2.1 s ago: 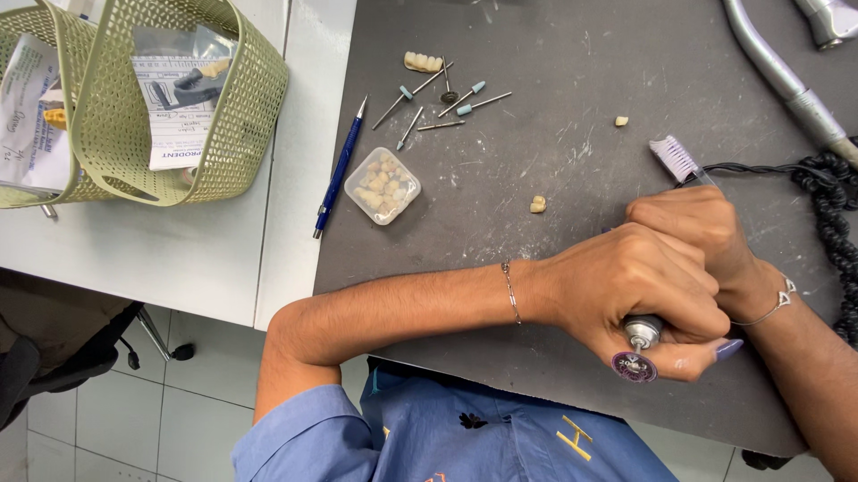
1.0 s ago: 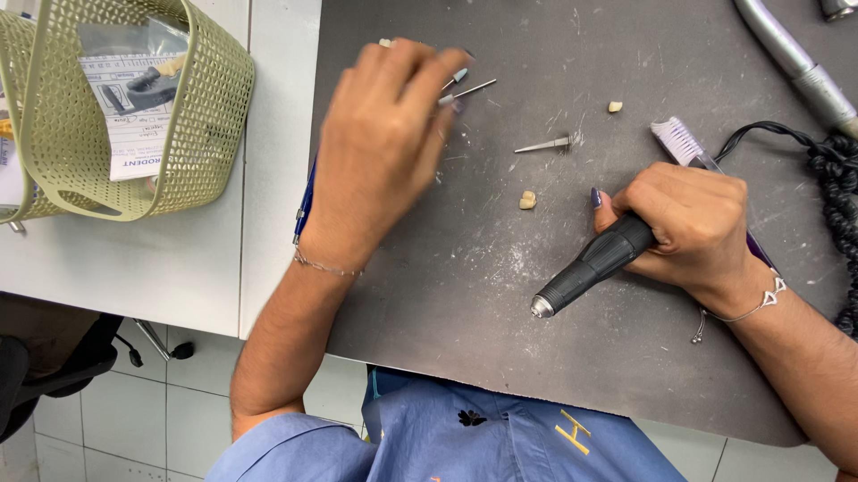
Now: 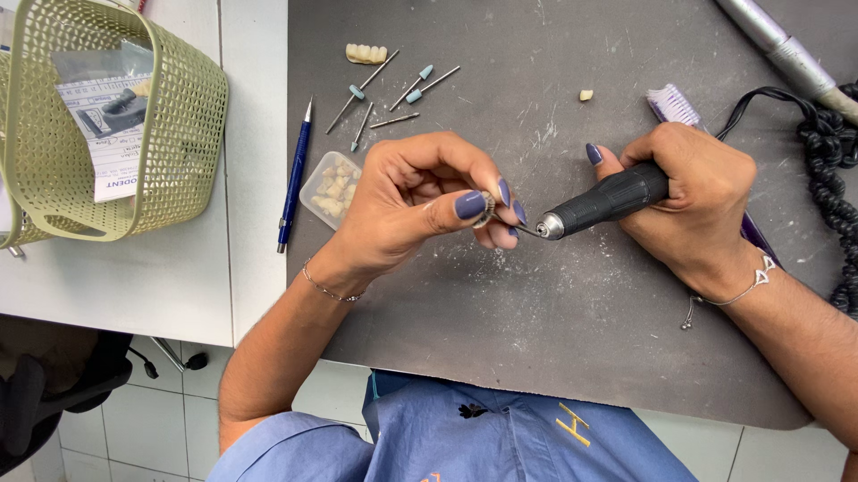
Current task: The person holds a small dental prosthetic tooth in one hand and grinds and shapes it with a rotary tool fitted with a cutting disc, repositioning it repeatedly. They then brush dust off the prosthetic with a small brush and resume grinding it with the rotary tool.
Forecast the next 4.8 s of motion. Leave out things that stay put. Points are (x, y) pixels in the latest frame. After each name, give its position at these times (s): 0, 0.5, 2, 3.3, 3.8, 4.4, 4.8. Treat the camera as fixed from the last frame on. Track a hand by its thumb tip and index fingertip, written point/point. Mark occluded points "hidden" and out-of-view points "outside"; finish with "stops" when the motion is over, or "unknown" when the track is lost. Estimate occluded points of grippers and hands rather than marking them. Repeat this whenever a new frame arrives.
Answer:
black rotary handpiece: (617, 197) (623, 199) (567, 265) (544, 202) (477, 132) (630, 202) (660, 220)
metal cutting disc on mandrel: (487, 210) (495, 208) (481, 327) (363, 200) (314, 185) (575, 157) (598, 219)
left hand: (469, 202)/(483, 196) (482, 212)/(493, 199) (596, 272)/(591, 229) (516, 229)/(501, 183) (480, 179)/(463, 129) (505, 221)/(512, 180) (501, 200)/(501, 183)
right hand: (593, 160)/(635, 169) (593, 159)/(637, 168) (564, 188)/(600, 204) (561, 266)/(587, 158) (542, 295)/(542, 282) (584, 217)/(636, 171) (619, 198)/(660, 191)

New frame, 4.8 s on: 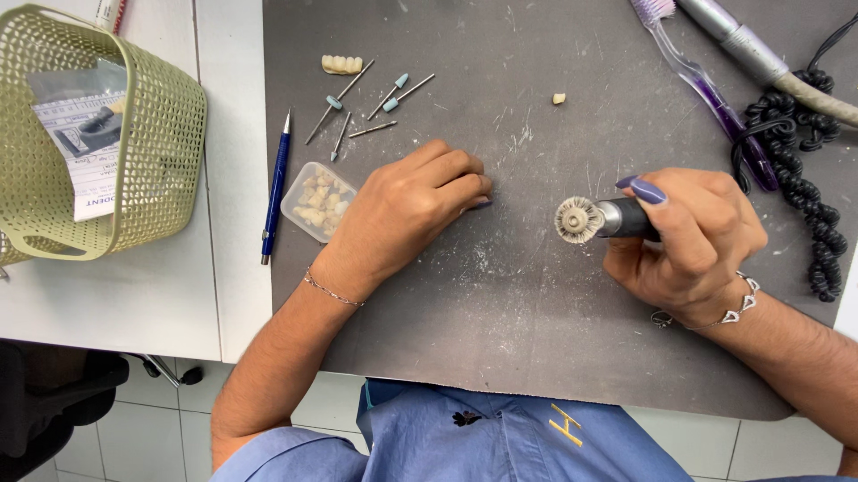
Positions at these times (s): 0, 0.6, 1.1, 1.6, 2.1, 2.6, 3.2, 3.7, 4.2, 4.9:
black rotary handpiece: (637, 218) (599, 150) (605, 150) (604, 185) (601, 183) (601, 182) (600, 183) (599, 191) (591, 212) (595, 214)
metal cutting disc on mandrel: (576, 220) (533, 129) (540, 123) (535, 168) (535, 169) (535, 167) (532, 168) (532, 179) (527, 209) (533, 214)
small prosthetic tooth: hidden hidden hidden (497, 158) hidden hidden hidden (483, 175) (504, 197) (505, 194)
left hand: (483, 204)/(482, 187) (448, 136)/(451, 121) (461, 147)/(465, 127) (474, 174)/(490, 149) (473, 178)/(489, 162) (484, 205)/(509, 146) (485, 222)/(508, 137) (473, 174)/(499, 151) (484, 198)/(506, 172) (484, 190)/(506, 178)
right hand: (597, 198)/(634, 190) (605, 146)/(611, 125) (599, 155)/(612, 130) (571, 185)/(599, 155) (569, 188)/(597, 155) (568, 185)/(595, 151) (567, 187)/(593, 153) (566, 196)/(596, 162) (563, 218)/(579, 178) (568, 222)/(582, 185)

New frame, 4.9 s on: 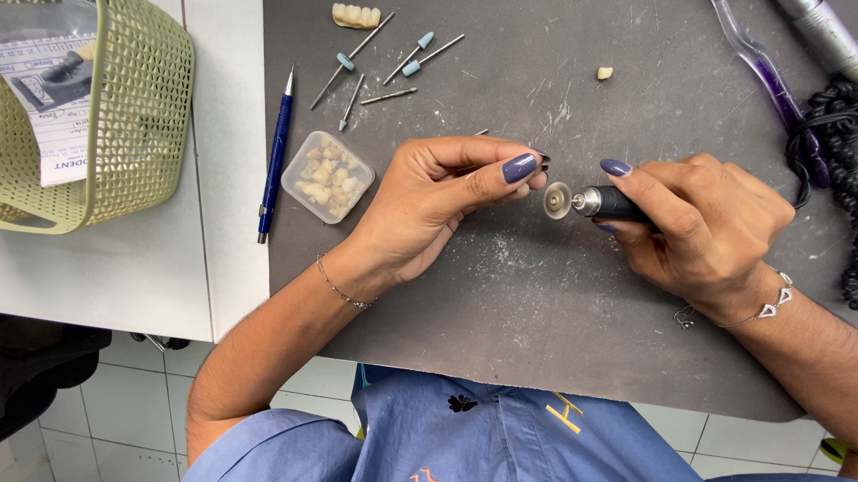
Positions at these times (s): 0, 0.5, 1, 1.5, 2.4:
small prosthetic tooth: (536, 179) (543, 180) (551, 190) (544, 197) (546, 199)
left hand: (508, 172)/(531, 160) (515, 181)/(538, 156) (522, 190)/(548, 138) stops

